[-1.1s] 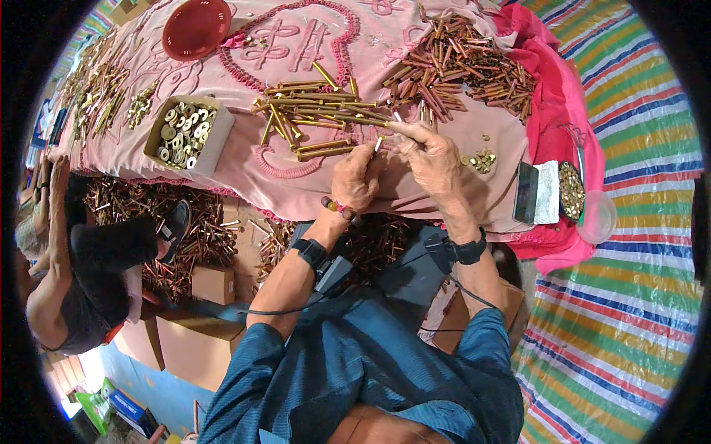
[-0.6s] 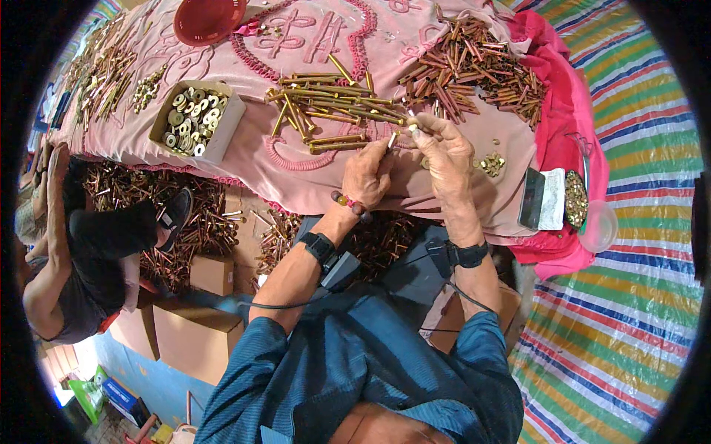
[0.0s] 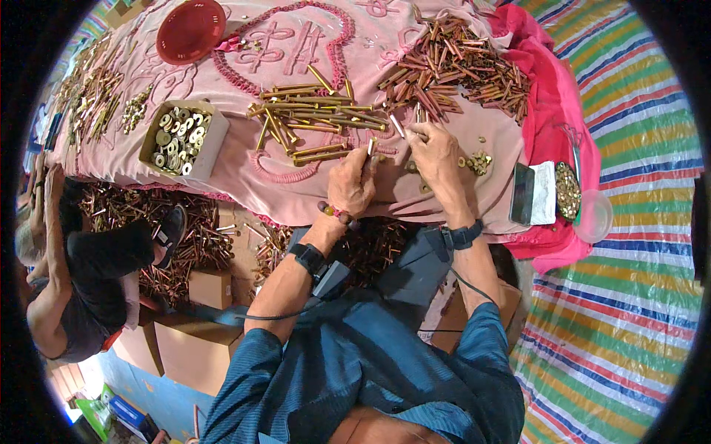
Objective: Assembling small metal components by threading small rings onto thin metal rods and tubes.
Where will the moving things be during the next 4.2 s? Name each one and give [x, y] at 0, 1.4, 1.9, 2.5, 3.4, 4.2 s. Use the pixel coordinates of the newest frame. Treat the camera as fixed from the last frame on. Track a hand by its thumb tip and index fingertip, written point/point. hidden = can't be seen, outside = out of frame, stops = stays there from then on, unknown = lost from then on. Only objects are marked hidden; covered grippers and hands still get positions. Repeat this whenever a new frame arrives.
thin metal bolt: [370, 150] [372, 158] [378, 151] [354, 143] [368, 150] [375, 153]
copper-colored metal tube: [398, 125] [388, 136] [378, 157] [355, 152] [366, 157] [372, 164]
small brass nut: hidden hidden hidden [433, 158] [391, 149] [377, 146]
right hand: [408, 131]/[411, 130] [383, 148]/[389, 143] [380, 167]/[384, 159] [435, 162]/[435, 154] [390, 156]/[391, 145] [381, 151]/[378, 138]

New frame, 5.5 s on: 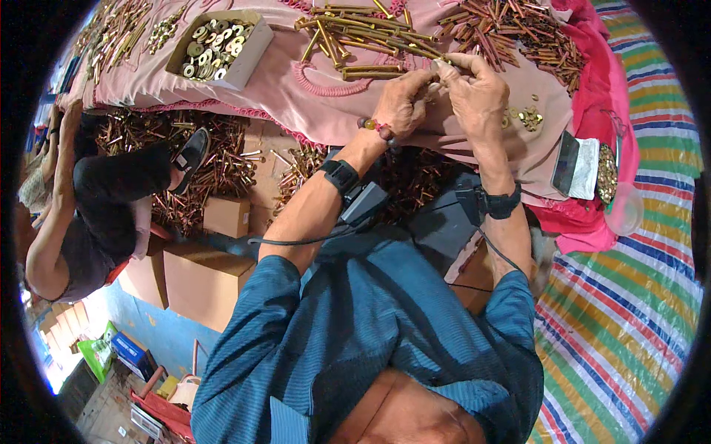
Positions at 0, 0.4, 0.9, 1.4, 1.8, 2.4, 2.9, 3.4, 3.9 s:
thin metal bolt: [431, 84] [431, 87] [425, 88] [426, 99] [425, 107] hidden hidden [437, 117] [407, 161]
copper-colored metal tube: [428, 92] [427, 95] [422, 94] [423, 105] hidden hidden hidden [431, 116] hidden
small brass nut: [440, 63] [439, 67] [439, 66] [441, 77] [442, 83] [439, 84] [436, 84] hidden hidden
left hand: [422, 95]/[437, 78] [431, 88]/[436, 80] [430, 90]/[431, 85] [429, 97]/[429, 94] [425, 105]/[431, 96] [429, 103]/[429, 99] [418, 98]/[421, 90] [433, 122]/[423, 113] [427, 150]/[415, 142]
right hand: [442, 63]/[447, 61] [445, 68]/[446, 57] [433, 69]/[447, 66] [436, 80]/[445, 73] [431, 85]/[444, 78] [429, 90]/[447, 82] [424, 88]/[442, 84] [498, 123]/[503, 141] [552, 174]/[565, 178]

